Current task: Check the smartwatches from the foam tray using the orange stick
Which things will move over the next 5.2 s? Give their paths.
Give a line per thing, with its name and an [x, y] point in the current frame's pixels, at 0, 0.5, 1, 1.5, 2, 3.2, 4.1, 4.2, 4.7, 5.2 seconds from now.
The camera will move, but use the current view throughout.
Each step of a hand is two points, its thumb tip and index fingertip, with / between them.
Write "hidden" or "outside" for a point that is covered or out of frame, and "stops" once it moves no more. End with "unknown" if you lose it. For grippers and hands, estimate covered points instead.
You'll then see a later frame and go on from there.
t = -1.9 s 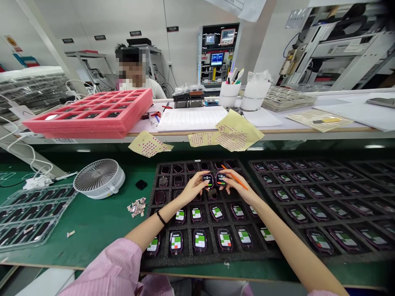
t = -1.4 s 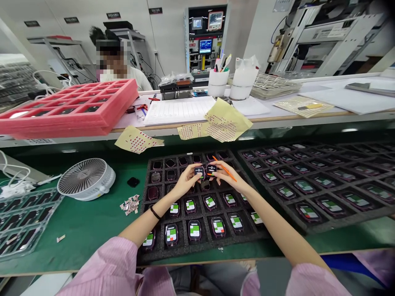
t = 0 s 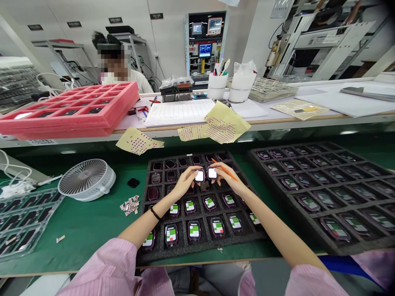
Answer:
left hand: [200, 172]/[202, 169] [202, 175]/[200, 165] [199, 171]/[201, 172] [203, 179]/[201, 168] [201, 173]/[201, 174] [204, 177]/[202, 172] [205, 183]/[203, 169] [205, 183]/[203, 169] [205, 182]/[202, 170] [205, 188]/[206, 174]

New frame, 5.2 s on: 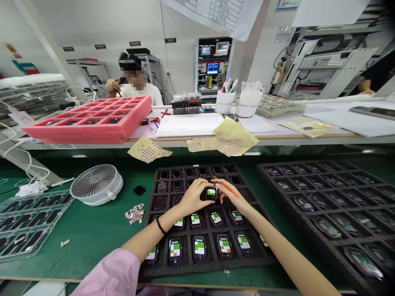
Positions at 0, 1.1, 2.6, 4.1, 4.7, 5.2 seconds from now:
orange stick: [226, 187] [231, 193] [242, 190] [241, 189] [246, 185] [256, 185]
purple smartwatch: [211, 193] [208, 196] [206, 189] [204, 192] [207, 192] [223, 190]
purple smartwatch: [217, 190] [216, 195] [212, 189] [212, 190] [230, 184] [243, 185]
left hand: [212, 201]/[213, 186] [216, 202]/[219, 187] [212, 197]/[212, 181] [214, 200]/[212, 183] [218, 202]/[214, 185] [229, 199]/[230, 184]
right hand: [217, 185]/[211, 181] [218, 197]/[211, 187] [230, 179]/[224, 191] [227, 181]/[229, 188] [230, 180]/[242, 185] [243, 177]/[253, 185]

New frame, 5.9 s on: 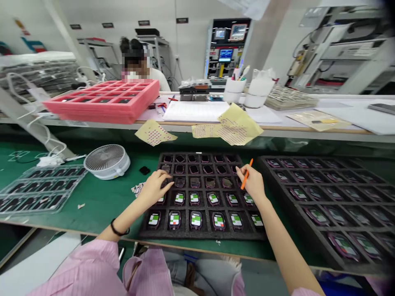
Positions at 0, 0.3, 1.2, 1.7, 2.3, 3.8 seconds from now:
orange stick: [247, 174] [195, 208] [188, 188] [185, 185] [183, 185] [194, 175]
purple smartwatch: [161, 198] [161, 198] [166, 188] [164, 187] [162, 169] [170, 175]
purple smartwatch: [180, 198] [180, 198] [187, 189] [184, 187] [184, 186] [189, 181]
left hand: [174, 183]/[173, 180] [148, 209]/[149, 199] [162, 194]/[168, 185] [161, 195]/[166, 184] [167, 177]/[162, 167] [169, 171]/[173, 169]
right hand: [235, 170]/[244, 178] [184, 202]/[191, 210] [182, 185]/[181, 186] [178, 183]/[176, 183] [175, 181]/[176, 183] [183, 172]/[183, 172]

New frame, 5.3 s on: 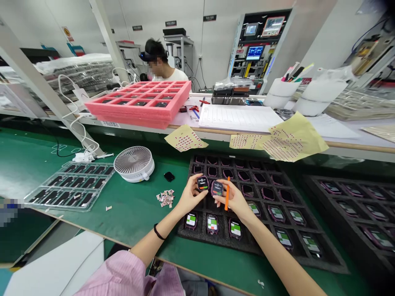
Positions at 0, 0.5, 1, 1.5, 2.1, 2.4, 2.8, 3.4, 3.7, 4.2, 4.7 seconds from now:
purple smartwatch: [202, 183] [202, 184] [201, 183] [202, 185] [203, 189] [203, 184] [202, 186] [205, 187] [204, 188] [203, 193] [207, 188]
left hand: [208, 190]/[203, 176] [209, 190]/[202, 177] [207, 188]/[202, 178] [206, 187]/[203, 177] [202, 182]/[205, 182] [205, 186]/[203, 177] [205, 185]/[204, 179] [210, 190]/[206, 181] [210, 190]/[205, 182] [206, 184]/[204, 188] [210, 190]/[207, 181]
right hand: [214, 198]/[217, 182] [216, 192]/[217, 181] [217, 192]/[216, 181] [218, 191]/[217, 181] [220, 186]/[217, 184] [217, 191]/[217, 181] [219, 189]/[219, 182] [217, 192]/[219, 183] [215, 194]/[219, 183] [221, 185]/[222, 186] [217, 191]/[221, 182]

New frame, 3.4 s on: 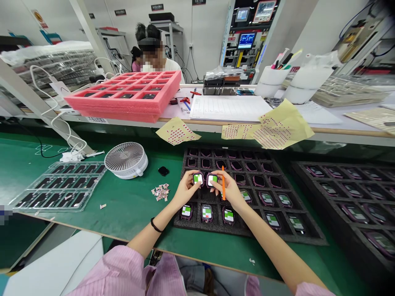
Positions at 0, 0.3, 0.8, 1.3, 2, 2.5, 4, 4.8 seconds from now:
orange stick: [223, 183] [223, 183] [227, 183] [225, 181] [224, 182] [221, 185] [225, 191] [223, 191]
purple smartwatch: [198, 179] [197, 180] [197, 185] [200, 180] [198, 179] [204, 185] [199, 193] [200, 194]
purple smartwatch: [212, 180] [212, 180] [216, 183] [214, 179] [213, 178] [211, 182] [207, 191] [208, 192]
left hand: [203, 182]/[199, 173] [203, 182]/[198, 174] [199, 177]/[198, 180] [203, 182]/[201, 173] [206, 188]/[199, 171] [208, 192]/[207, 178] [205, 197]/[208, 182] [206, 197]/[211, 183]
right hand: [210, 183]/[212, 174] [208, 186]/[212, 174] [214, 176]/[215, 177] [210, 182]/[214, 174] [210, 182]/[213, 172] [209, 181]/[208, 177] [208, 190]/[200, 184] [205, 194]/[201, 185]

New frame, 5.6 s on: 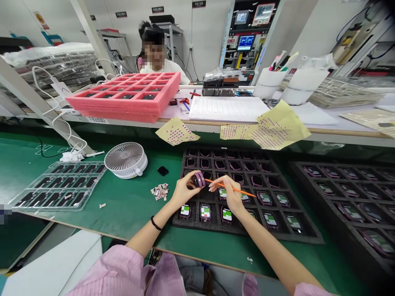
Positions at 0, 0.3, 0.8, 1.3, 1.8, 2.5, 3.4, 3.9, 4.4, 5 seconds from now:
orange stick: [231, 187] [231, 188] [231, 188] [231, 188] [234, 188] [224, 185] [220, 193] [248, 188] [253, 191] [241, 178]
purple smartwatch: [196, 181] [196, 182] [197, 183] [197, 184] [200, 184] [198, 185] [186, 191] [186, 189] [187, 187] hidden
purple smartwatch: [201, 179] [202, 181] [202, 182] [203, 183] [206, 182] [207, 181] [206, 193] hidden hidden [207, 191]
purple smartwatch: [223, 193] [223, 193] [223, 193] [223, 193] [223, 193] hidden hidden [223, 193] [224, 188] [209, 176]
purple smartwatch: [244, 196] [244, 196] [244, 196] [244, 196] [244, 196] [244, 196] [244, 196] [241, 194] [242, 192] [226, 176]
left hand: [202, 188]/[201, 172] [200, 189]/[202, 173] [200, 190]/[202, 174] [202, 191]/[205, 176] [203, 190]/[205, 175] [210, 192]/[205, 174] [190, 197]/[190, 185] [222, 199]/[221, 187] [224, 196]/[223, 182] [211, 174]/[210, 169]
right hand: [223, 178]/[213, 185] [224, 177]/[213, 184] [222, 176]/[214, 185] [224, 176]/[213, 188] [227, 175]/[216, 185] [206, 185]/[219, 184] [207, 186]/[214, 192] [242, 183]/[242, 187] [241, 184]/[238, 187] [226, 174]/[224, 169]

